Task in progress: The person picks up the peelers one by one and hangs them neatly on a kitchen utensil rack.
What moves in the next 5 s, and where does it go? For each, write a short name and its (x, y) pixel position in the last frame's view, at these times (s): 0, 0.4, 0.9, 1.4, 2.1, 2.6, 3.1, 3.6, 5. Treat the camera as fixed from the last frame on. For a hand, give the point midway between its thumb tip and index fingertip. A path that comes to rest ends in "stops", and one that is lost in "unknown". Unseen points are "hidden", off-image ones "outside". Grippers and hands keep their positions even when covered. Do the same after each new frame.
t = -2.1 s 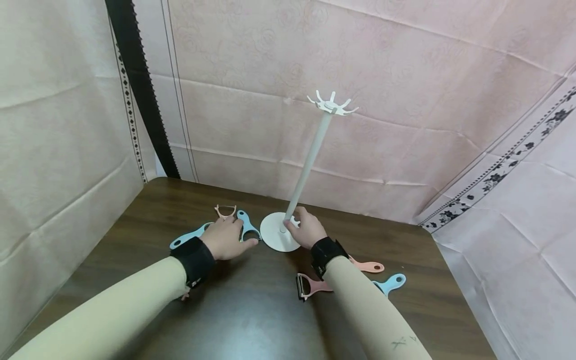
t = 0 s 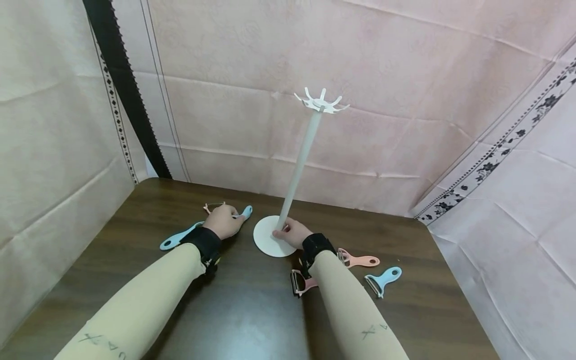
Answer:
light blue peeler: (245, 216) (237, 199) (253, 165) (268, 127) (301, 99) (312, 97) (312, 108) (311, 112) (304, 120)
left hand: (238, 219) (233, 200) (245, 173) (263, 141) (295, 115) (303, 116) (304, 124) (302, 133) (287, 129)

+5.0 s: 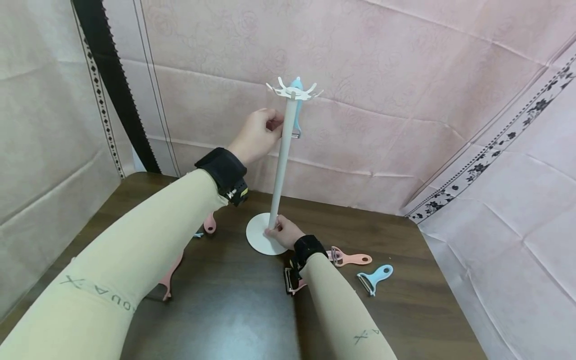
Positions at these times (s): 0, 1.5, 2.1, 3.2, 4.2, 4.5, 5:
pink peeler: (210, 222) (210, 222) (212, 217) (218, 219) (234, 199) (239, 174) (261, 131)
left hand: (283, 125) (215, 202) (207, 209) (207, 218) (222, 203) (234, 177) (254, 137)

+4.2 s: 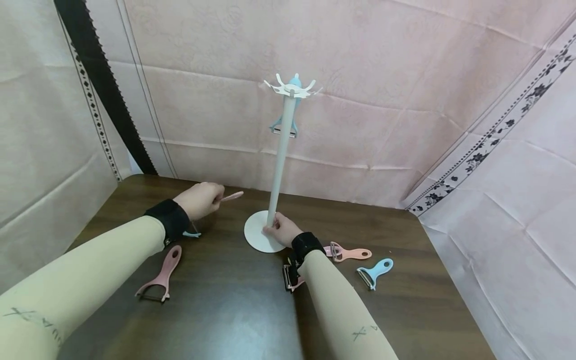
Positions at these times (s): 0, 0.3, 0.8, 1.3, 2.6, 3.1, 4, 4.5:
pink peeler: (227, 198) (230, 173) (247, 128) (266, 94) (268, 95) (270, 98) (274, 102) (274, 102)
left hand: (217, 203) (229, 176) (246, 134) (263, 103) (267, 103) (268, 105) (269, 112) (268, 113)

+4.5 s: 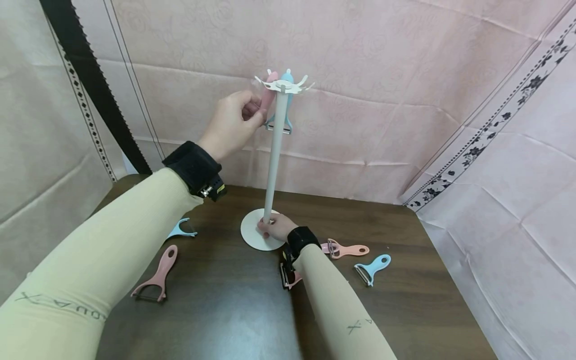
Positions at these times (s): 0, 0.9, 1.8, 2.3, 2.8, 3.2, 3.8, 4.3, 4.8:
light blue peeler: (176, 231) (176, 231) (176, 231) (176, 231) (171, 231) (172, 228) (186, 214) (190, 207) (184, 201)
left hand: (260, 110) (248, 125) (189, 218) (167, 239) (157, 242) (158, 239) (175, 216) (177, 210) (179, 194)

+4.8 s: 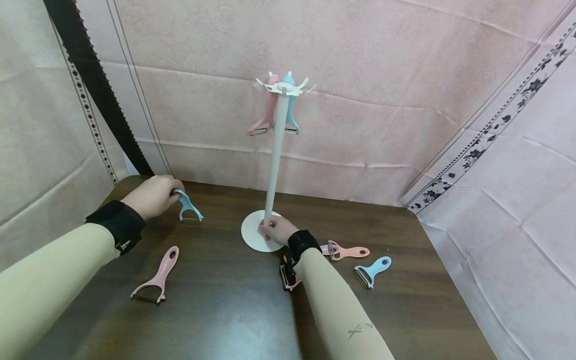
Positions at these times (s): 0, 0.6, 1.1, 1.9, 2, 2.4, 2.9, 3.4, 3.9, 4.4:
light blue peeler: (185, 202) (201, 167) (213, 142) (244, 113) (247, 110) (253, 107) (253, 108) (259, 108) stops
left hand: (180, 195) (191, 150) (207, 120) (241, 84) (243, 82) (248, 76) (251, 78) (254, 84) (222, 115) (209, 176)

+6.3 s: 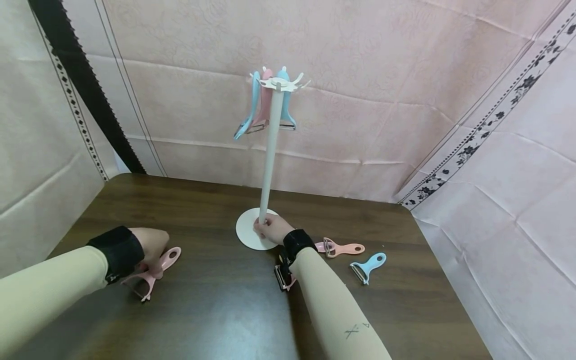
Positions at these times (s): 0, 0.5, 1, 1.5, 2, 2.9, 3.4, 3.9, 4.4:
pink peeler: (156, 271) (160, 267) (158, 246) (174, 205) (197, 148) (246, 113) (253, 111) (256, 112) (262, 116)
left hand: (153, 274) (156, 270) (156, 246) (172, 203) (193, 152) (242, 115) (249, 111) (253, 115) (258, 121)

